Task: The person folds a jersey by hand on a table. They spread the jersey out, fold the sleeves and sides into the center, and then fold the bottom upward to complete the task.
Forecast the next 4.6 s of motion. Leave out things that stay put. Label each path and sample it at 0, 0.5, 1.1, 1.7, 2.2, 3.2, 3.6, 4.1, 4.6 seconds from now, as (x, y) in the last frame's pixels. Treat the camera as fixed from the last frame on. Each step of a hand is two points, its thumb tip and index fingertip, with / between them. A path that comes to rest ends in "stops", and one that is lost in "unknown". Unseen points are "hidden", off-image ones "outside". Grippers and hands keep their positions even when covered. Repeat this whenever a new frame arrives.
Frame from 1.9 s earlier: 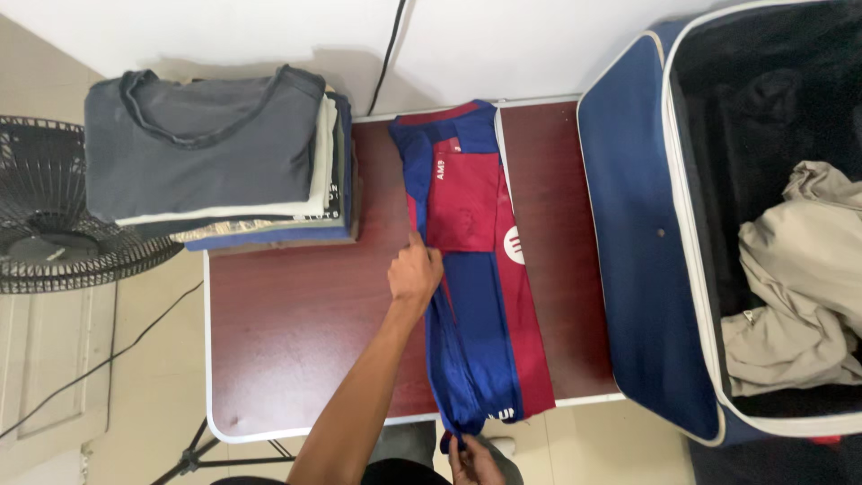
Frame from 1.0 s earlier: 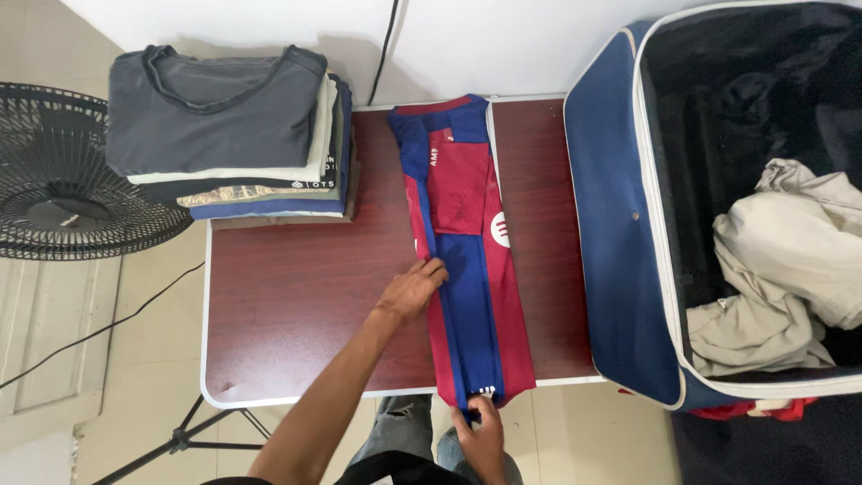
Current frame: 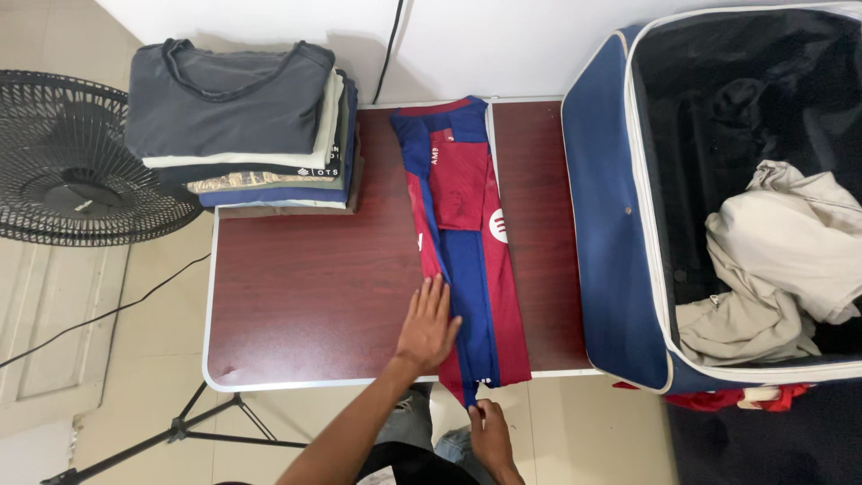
red and blue striped jersey: (465, 248) (462, 244) (465, 235) (493, 202) (502, 204) (469, 234) (474, 237) (474, 212) (472, 199)
left hand: (460, 317)/(444, 283) (449, 332)/(437, 290) (465, 245)/(472, 213) (507, 212)/(492, 184) (496, 204)/(490, 180) (344, 302)/(343, 295) (469, 276)/(472, 242) (477, 248)/(472, 196) (421, 227)/(415, 193)
right hand: (471, 408)/(476, 406) (461, 409)/(472, 392) (483, 319)/(493, 293) (534, 238)/(552, 216) (522, 251)/(547, 237) (514, 358)/(527, 342) (515, 348)/(521, 351) (510, 262)/(541, 242) (518, 251)/(547, 231)

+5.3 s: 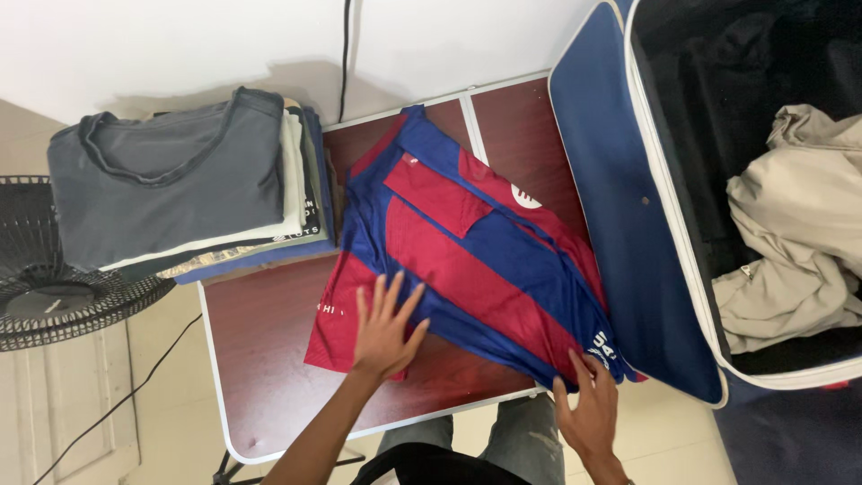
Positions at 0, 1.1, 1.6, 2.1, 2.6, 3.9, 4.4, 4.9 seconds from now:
red and blue striped jersey: (471, 259) (479, 243) (458, 255) (472, 250) (471, 229) (480, 242) (488, 264) (499, 252)
left hand: (426, 325)/(417, 283) (432, 292)/(422, 255) (419, 321)/(405, 283) (420, 321)/(405, 280) (418, 316)/(404, 278) (338, 328)/(333, 327) (340, 332)/(319, 316) (402, 209)/(410, 206)
right hand: (555, 381)/(571, 353) (521, 335)/(551, 303) (487, 222)/(480, 196) (503, 144)/(514, 134) (516, 289)/(528, 272) (588, 386)/(579, 385) (618, 449)/(616, 440) (666, 412)/(656, 410)

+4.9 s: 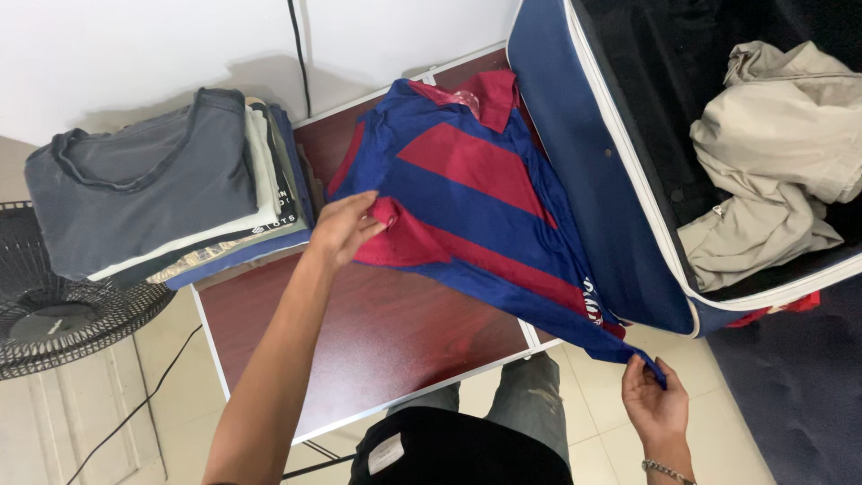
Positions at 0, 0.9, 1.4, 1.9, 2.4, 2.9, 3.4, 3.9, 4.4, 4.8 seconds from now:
red and blue striped jersey: (474, 226) (460, 208) (446, 197) (443, 198) (445, 194) (446, 200) (449, 197) (459, 205) (461, 218) (458, 216)
left hand: (371, 195)/(380, 192) (351, 241)/(345, 230) (345, 246)/(334, 235) (336, 237)/(333, 227) (332, 237)/(327, 228) (333, 222)/(329, 214) (358, 231)/(327, 229) (333, 202)/(332, 202) (326, 169)/(308, 180) (424, 229)/(423, 209)
right hand: (661, 362)/(651, 362) (479, 298)/(485, 284) (400, 234)/(407, 215) (430, 183)/(450, 180) (429, 163)/(425, 153) (439, 149)/(449, 136) (545, 311)/(550, 308) (587, 336)/(584, 336) (558, 402)/(559, 402) (558, 375)/(575, 362)

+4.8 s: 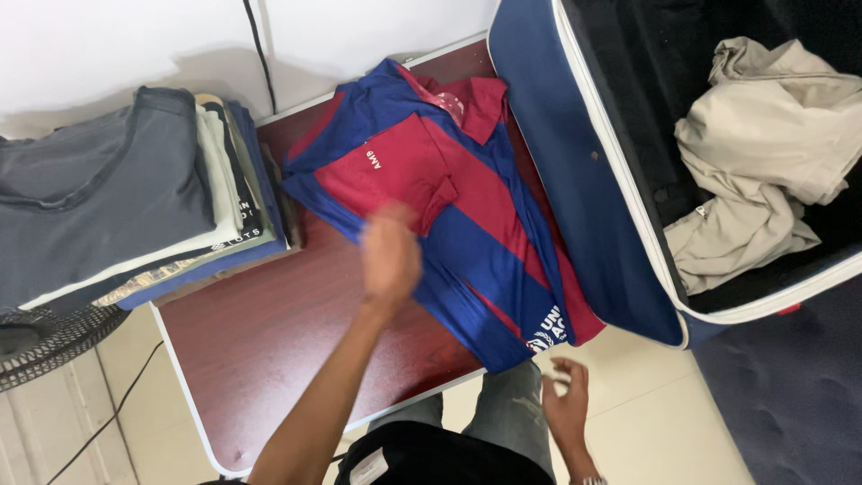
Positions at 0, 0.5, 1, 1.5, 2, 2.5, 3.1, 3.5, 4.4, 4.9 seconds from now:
red and blue striped jersey: (444, 218) (451, 216) (448, 219) (451, 222) (455, 221) (448, 212) (438, 204) (437, 202) (431, 198) (440, 211)
left hand: (409, 233)/(408, 211) (494, 331)/(509, 305) (490, 320)/(496, 297) (455, 277)/(454, 255) (422, 240)/(422, 220) (408, 199)/(416, 166) (315, 188)/(292, 191) (309, 186)/(293, 195) (292, 178)/(286, 190) (292, 174)/(280, 185)
right hand: (546, 373)/(562, 360) (565, 332)/(574, 337) (539, 369)/(559, 354) (554, 359)/(555, 360) (571, 359)/(571, 364) (574, 355)/(583, 355) (424, 169)/(440, 152) (417, 163)/(437, 137) (408, 118)/(417, 97) (444, 159)/(455, 132)

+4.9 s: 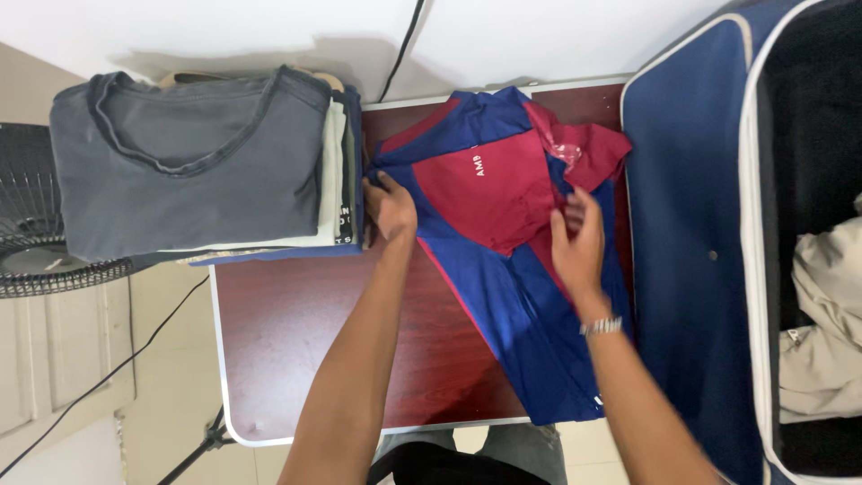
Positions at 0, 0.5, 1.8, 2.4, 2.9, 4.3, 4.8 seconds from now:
red and blue striped jersey: (519, 249) (525, 250) (516, 264) (511, 268) (516, 277) (516, 264) (514, 258)
left hand: (381, 171)/(362, 176) (390, 163)/(372, 163) (467, 284)/(486, 266) (512, 337)/(516, 320) (511, 284)/(508, 265) (423, 185)/(404, 172) (385, 162)/(388, 162)
right hand: (554, 211)/(575, 187) (559, 424)/(555, 423) (512, 415)/(525, 406) (524, 440)/(540, 436) (526, 450)/(552, 439) (505, 371)/(506, 364) (493, 161)/(484, 141)

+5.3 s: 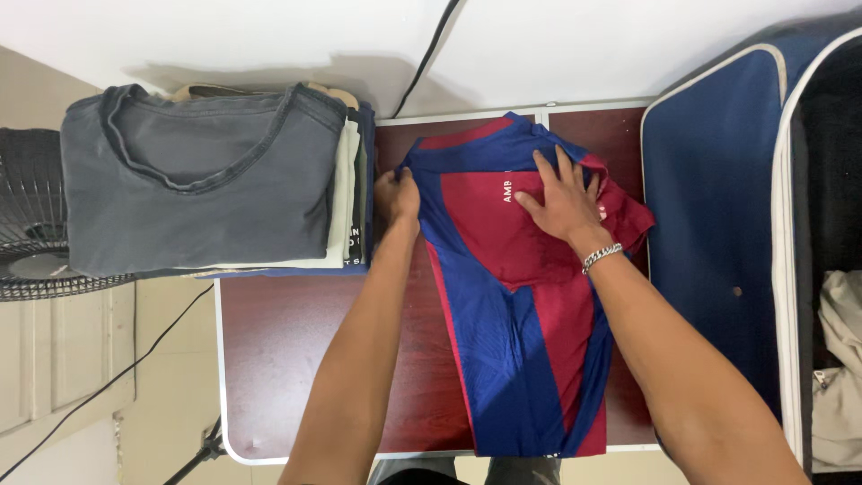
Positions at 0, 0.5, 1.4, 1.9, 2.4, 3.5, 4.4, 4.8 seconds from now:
red and blue striped jersey: (519, 280) (521, 280) (524, 292) (524, 289) (521, 290) (532, 302) (521, 293) (523, 287)
left hand: (406, 165)/(407, 170) (438, 194)/(422, 180) (524, 265)/(521, 226) (549, 235)/(543, 214) (551, 182)/(560, 173) (539, 159)/(553, 147) (551, 147)/(557, 149) (548, 156)/(559, 151)
right hand: (518, 198)/(539, 153) (511, 218)/(529, 189) (569, 244)/(588, 236) (622, 216)/(624, 206) (574, 345)/(587, 337) (575, 451)/(603, 454) (555, 447)/(567, 444) (598, 466)/(591, 454)

